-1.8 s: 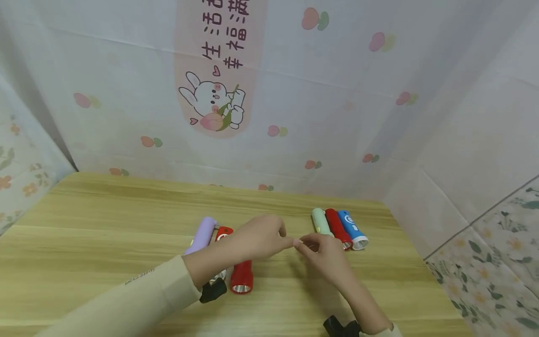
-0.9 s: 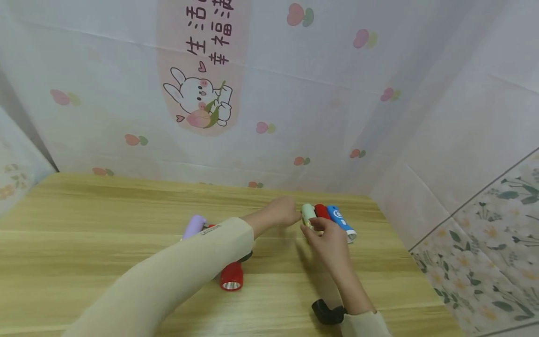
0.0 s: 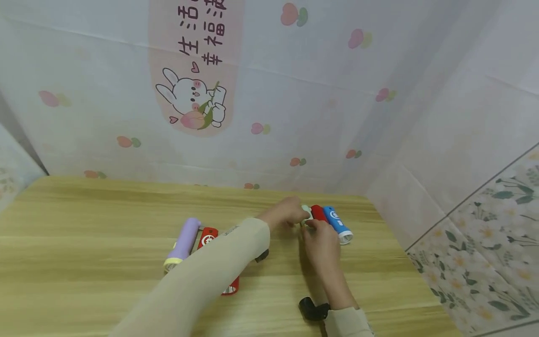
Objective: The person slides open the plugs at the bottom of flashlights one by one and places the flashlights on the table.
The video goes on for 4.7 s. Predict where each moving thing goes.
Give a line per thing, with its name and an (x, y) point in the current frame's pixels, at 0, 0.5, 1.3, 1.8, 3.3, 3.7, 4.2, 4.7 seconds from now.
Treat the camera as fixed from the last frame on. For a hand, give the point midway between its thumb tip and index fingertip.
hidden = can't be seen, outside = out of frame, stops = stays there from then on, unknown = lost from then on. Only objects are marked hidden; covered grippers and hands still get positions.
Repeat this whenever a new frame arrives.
mint green flashlight: (308, 218) (308, 218) (307, 230) (306, 230) (299, 217) (293, 216) (285, 216) (278, 216)
left hand: (307, 217) (307, 222) (307, 219) (307, 220) (305, 208) (297, 207) (290, 202) (283, 201)
right hand: (308, 226) (311, 230) (308, 238) (308, 239) (302, 224) (294, 225) (284, 225) (276, 228)

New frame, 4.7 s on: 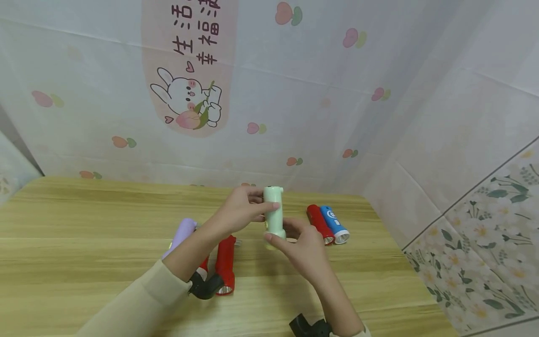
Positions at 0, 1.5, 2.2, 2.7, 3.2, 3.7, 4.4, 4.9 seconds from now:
mint green flashlight: (274, 216) (251, 223) (250, 228) (248, 232) (247, 231) (247, 230) (247, 232) (247, 235)
left hand: (279, 201) (253, 208) (251, 210) (242, 205) (242, 207) (244, 206) (246, 210) (248, 212)
right hand: (272, 228) (248, 232) (246, 237) (246, 240) (245, 239) (246, 237) (245, 240) (246, 242)

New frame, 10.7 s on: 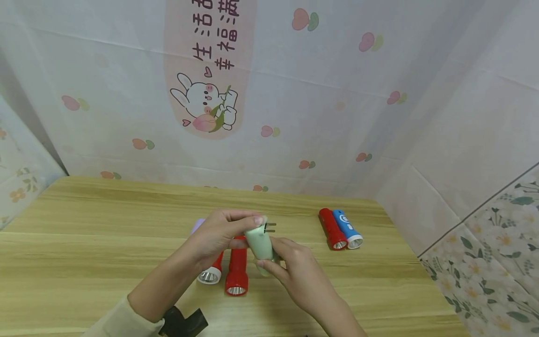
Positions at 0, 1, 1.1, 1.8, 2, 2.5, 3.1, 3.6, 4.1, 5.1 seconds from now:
mint green flashlight: (261, 243) (264, 241) (264, 241) (266, 242) (267, 242) (266, 243) (269, 254) (271, 261) (269, 265) (268, 269)
left hand: (267, 222) (268, 218) (268, 219) (267, 218) (269, 218) (270, 220) (276, 233) (274, 246) (272, 253) (268, 252)
right hand: (259, 256) (260, 251) (261, 250) (261, 249) (262, 250) (264, 252) (266, 262) (268, 270) (268, 276) (266, 277)

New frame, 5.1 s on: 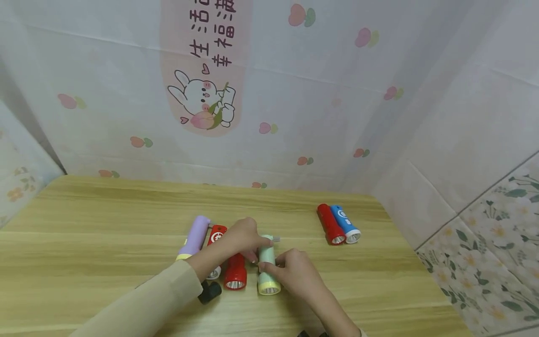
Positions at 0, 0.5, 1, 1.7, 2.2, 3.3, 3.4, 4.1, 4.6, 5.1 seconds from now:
left hand: (268, 247) (269, 246) (269, 246) (269, 243) (269, 236) (304, 225) (306, 225) (321, 220) stops
right hand: (266, 272) (266, 273) (265, 271) (269, 269) (277, 265) (318, 231) (320, 229) (331, 228) stops

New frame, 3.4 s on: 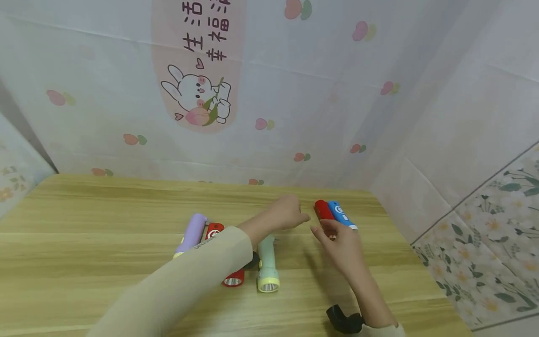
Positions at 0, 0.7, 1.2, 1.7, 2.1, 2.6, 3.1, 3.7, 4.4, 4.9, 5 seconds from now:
plain red flashlight: (327, 218) (327, 218) (327, 218) (328, 218) (328, 218) (326, 220) (326, 222) (325, 221) (315, 212) (309, 208) (307, 208)
left hand: (304, 222) (318, 216) (320, 214) (322, 217) (324, 219) (324, 219) (327, 219) (325, 219) (317, 204) (313, 201) (311, 201)
right hand: (318, 225) (328, 224) (330, 225) (332, 225) (333, 227) (330, 228) (331, 230) (329, 229) (321, 222) (312, 219) (313, 217)

